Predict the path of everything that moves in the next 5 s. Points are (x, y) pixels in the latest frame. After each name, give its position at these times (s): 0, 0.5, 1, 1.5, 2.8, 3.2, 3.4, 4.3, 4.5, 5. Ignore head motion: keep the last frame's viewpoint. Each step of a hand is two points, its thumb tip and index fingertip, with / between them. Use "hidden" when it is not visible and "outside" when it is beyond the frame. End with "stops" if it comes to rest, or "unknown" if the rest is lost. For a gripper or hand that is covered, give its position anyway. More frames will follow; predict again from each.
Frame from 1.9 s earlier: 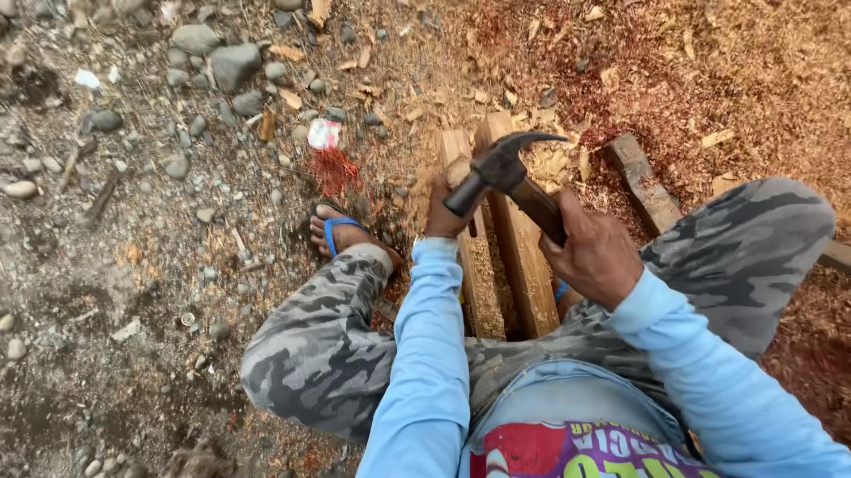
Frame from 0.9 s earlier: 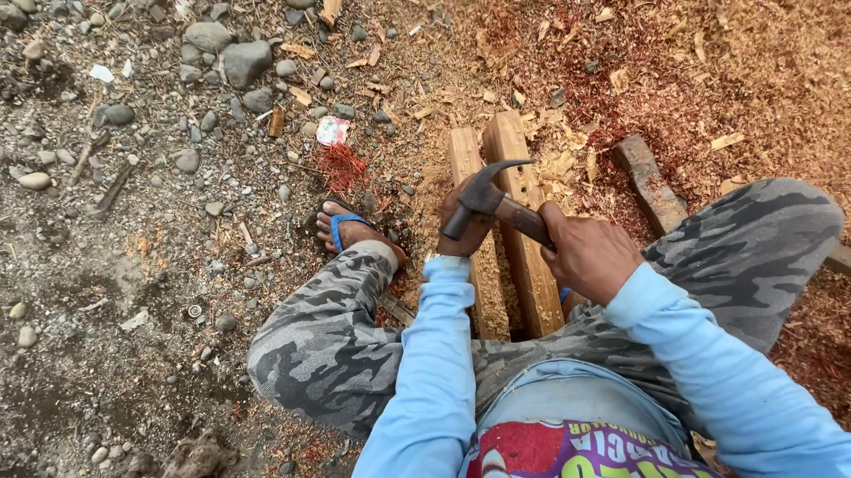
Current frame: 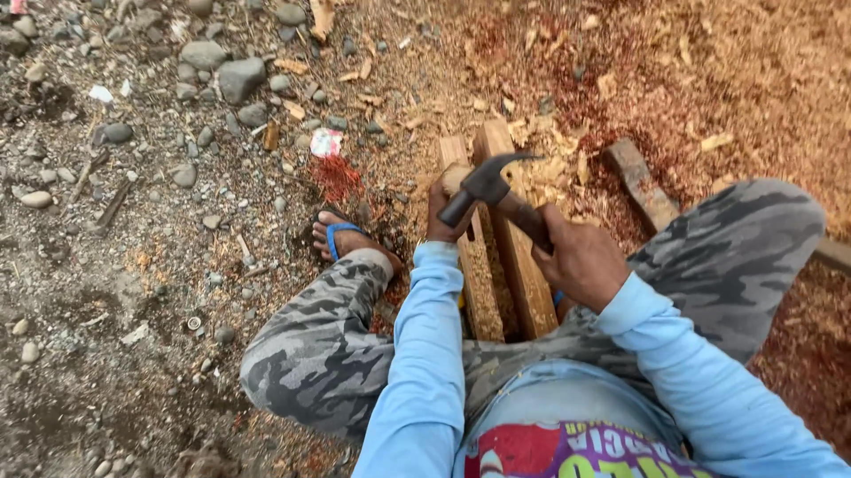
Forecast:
claw hammer with dark wooden handle: (511, 204) (520, 188) (512, 193) (503, 198) (505, 195) (542, 192) (542, 198) (495, 207) (495, 211) (519, 198)
chisel with round wooden handle: (455, 183) (443, 185) (460, 170) hidden (481, 227) (429, 223) (441, 204) (445, 181) (443, 180) (438, 178)
left hand: (479, 198)/(458, 173) (475, 187)/(452, 166) (502, 180)/(494, 172) (495, 178)/(485, 166) (493, 232)/(487, 202) (469, 209)/(459, 209) (475, 203)/(463, 192) (487, 183)/(478, 182) (495, 193)/(490, 173) (467, 169)/(465, 168)
right hand: (535, 248)/(548, 221) (541, 231)/(551, 208) (537, 226)/(550, 208) (531, 229)/(544, 209) (532, 229)/(537, 201) (545, 230)/(557, 220) (544, 235)/(556, 216) (526, 239)/(535, 215) (544, 235)/(544, 217) (532, 234)/(544, 215)

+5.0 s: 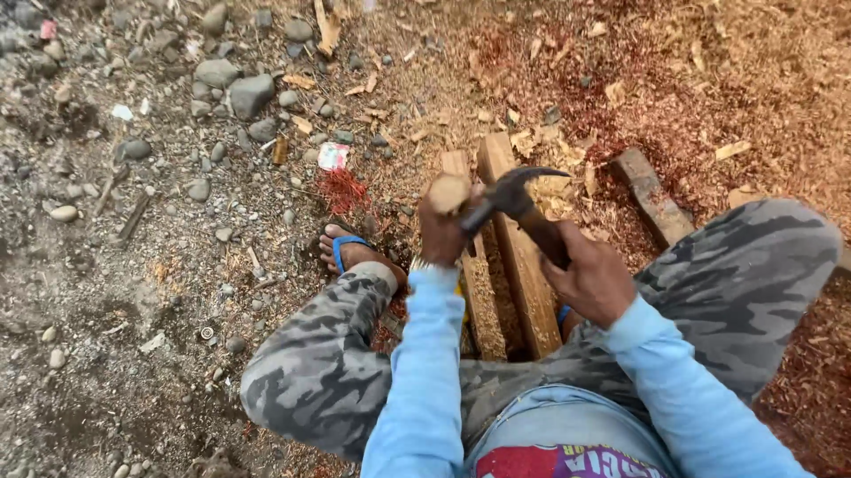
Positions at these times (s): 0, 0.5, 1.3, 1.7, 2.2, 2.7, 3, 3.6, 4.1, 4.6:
claw hammer with dark wooden handle: (529, 219) (585, 206) (602, 211) (593, 224) (560, 224) (530, 222) (502, 218) (543, 196) (587, 204) (593, 242)
chisel with round wooden handle: (449, 197) (437, 308) (464, 309) stops
chisel with yellow handle: (460, 293) (460, 293) (419, 206) (432, 183) (442, 204) (453, 205) (461, 196) (473, 182) (464, 142) (471, 222)
left hand: (479, 187)/(478, 185) (449, 276)/(411, 259) (419, 185)/(414, 185) (459, 166)/(453, 165) (476, 182)/(462, 202) (490, 199)/(478, 203) (507, 195)/(494, 193) (496, 171)/(488, 187) (481, 151)/(481, 156) (503, 222)/(493, 232)
right hand: (542, 255)/(554, 237) (563, 238)/(576, 221) (577, 241)/(586, 221) (573, 267)/(573, 249) (544, 261)/(558, 227) (526, 250)/(535, 212) (532, 252)/(538, 227) (552, 235)/(560, 209) (589, 243)/(579, 232) (578, 264)/(598, 253)

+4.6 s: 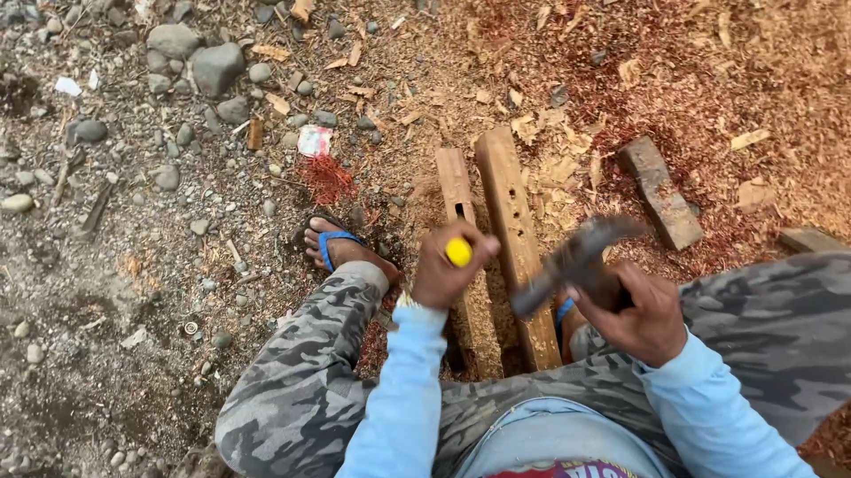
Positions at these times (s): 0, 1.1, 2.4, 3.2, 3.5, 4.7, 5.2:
claw hammer with dark wooden handle: (592, 272) (557, 318) (568, 361) (560, 346) (564, 360) (561, 283) (514, 230)
chisel with yellow handle: (459, 252) (488, 308) (494, 317) (487, 316) (487, 315) (467, 236) (460, 210)
left hand: (494, 246)/(483, 254) (495, 295)/(502, 295) (500, 308)/(505, 307) (483, 305)/(498, 310) (486, 310)/(501, 302) (503, 228)/(482, 239) (493, 202)/(490, 190)
right hand: (575, 295)/(598, 285) (574, 326)/(573, 303) (577, 357)/(577, 348) (571, 350)/(570, 336) (572, 359)/(570, 347) (551, 308)/(571, 286) (519, 262)/(536, 228)

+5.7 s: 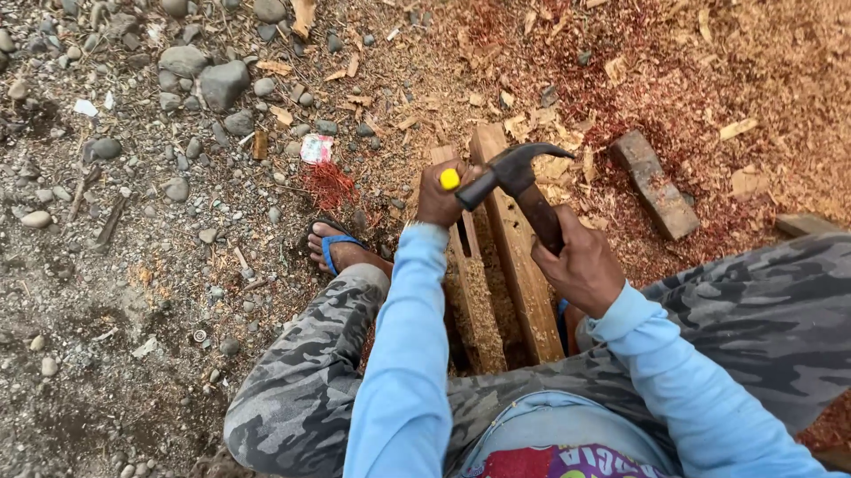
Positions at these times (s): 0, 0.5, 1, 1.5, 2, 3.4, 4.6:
claw hammer with dark wooden handle: (531, 199) (546, 204) (562, 206) (563, 215) (571, 209) (578, 221) (563, 260)
chisel with yellow handle: (449, 181) (451, 167) (450, 156) (455, 164) (430, 160) (454, 168) (473, 216)
left hand: (478, 177)/(479, 188) (471, 154)/(464, 173) (475, 149)/(470, 165) (475, 148)/(461, 152) (448, 131)/(446, 156) (479, 169)/(470, 151) (504, 214)/(479, 213)
right hand: (537, 240)/(551, 232) (550, 242)/(563, 219) (553, 245)/(565, 234) (554, 254)/(564, 233) (559, 253)/(556, 243) (556, 261)/(571, 242) (550, 289)/(560, 269)

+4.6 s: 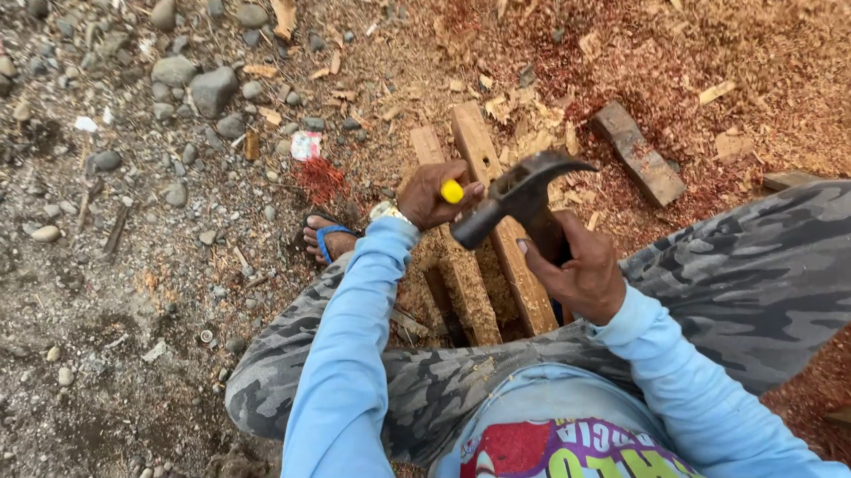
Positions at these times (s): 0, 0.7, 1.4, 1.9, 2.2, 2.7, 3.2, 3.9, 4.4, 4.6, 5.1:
claw hammer with dark wooden handle: (536, 220) (476, 198) (468, 196) (502, 184) (513, 186) (471, 198) (539, 217) (556, 280) (522, 259) (521, 206) (477, 182)
chisel with yellow handle: (452, 194) (445, 199) (431, 158) (422, 132) (438, 167) (438, 183) (438, 201) (471, 257) (450, 233) (416, 169) (428, 170)
left hand: (482, 189)/(458, 191) (466, 193)/(461, 192) (465, 184)/(462, 179) (445, 128)/(439, 138) (467, 163)/(455, 173) (464, 177)/(464, 175) (468, 191)/(456, 204) (482, 246)/(493, 230) (476, 218)/(478, 214) (450, 164)/(445, 148) (458, 173)/(454, 165)
right hand: (526, 250)/(533, 229) (498, 233)/(505, 216) (495, 228)/(499, 203) (515, 216)/(521, 206) (508, 213)/(519, 201) (496, 229)/(499, 200) (523, 232)/(535, 219) (549, 268)/(548, 269) (543, 260)/(542, 251) (532, 229)/(538, 211) (500, 211)/(508, 196)

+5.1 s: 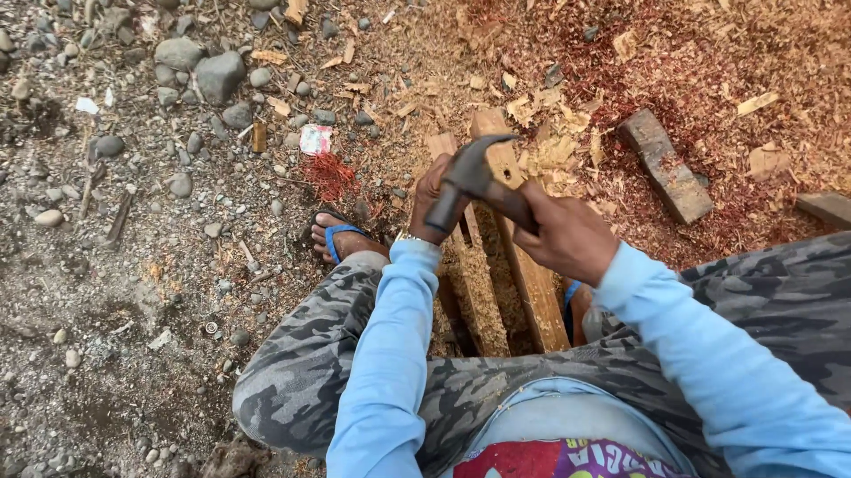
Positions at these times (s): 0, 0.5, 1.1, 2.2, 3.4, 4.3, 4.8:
claw hammer with dark wooden handle: (499, 197) (519, 206) (512, 199) (536, 214) (583, 225) (590, 226) (599, 222)
chisel with yellow handle: (447, 181) (457, 181) (450, 176) (448, 153) (441, 164) (440, 167) (439, 151)
left hand: (477, 182)/(474, 174) (486, 184)/(487, 164) (481, 183)/(482, 177) (475, 145)/(472, 139) (450, 158)/(460, 159) (458, 148)/(457, 163) (460, 135)/(462, 143)
right hand: (522, 229)/(531, 213) (532, 237)/(545, 223) (529, 234)/(544, 222) (541, 245)/(550, 233) (565, 253)/(574, 233) (564, 253)/(573, 238) (577, 248)/(593, 243)

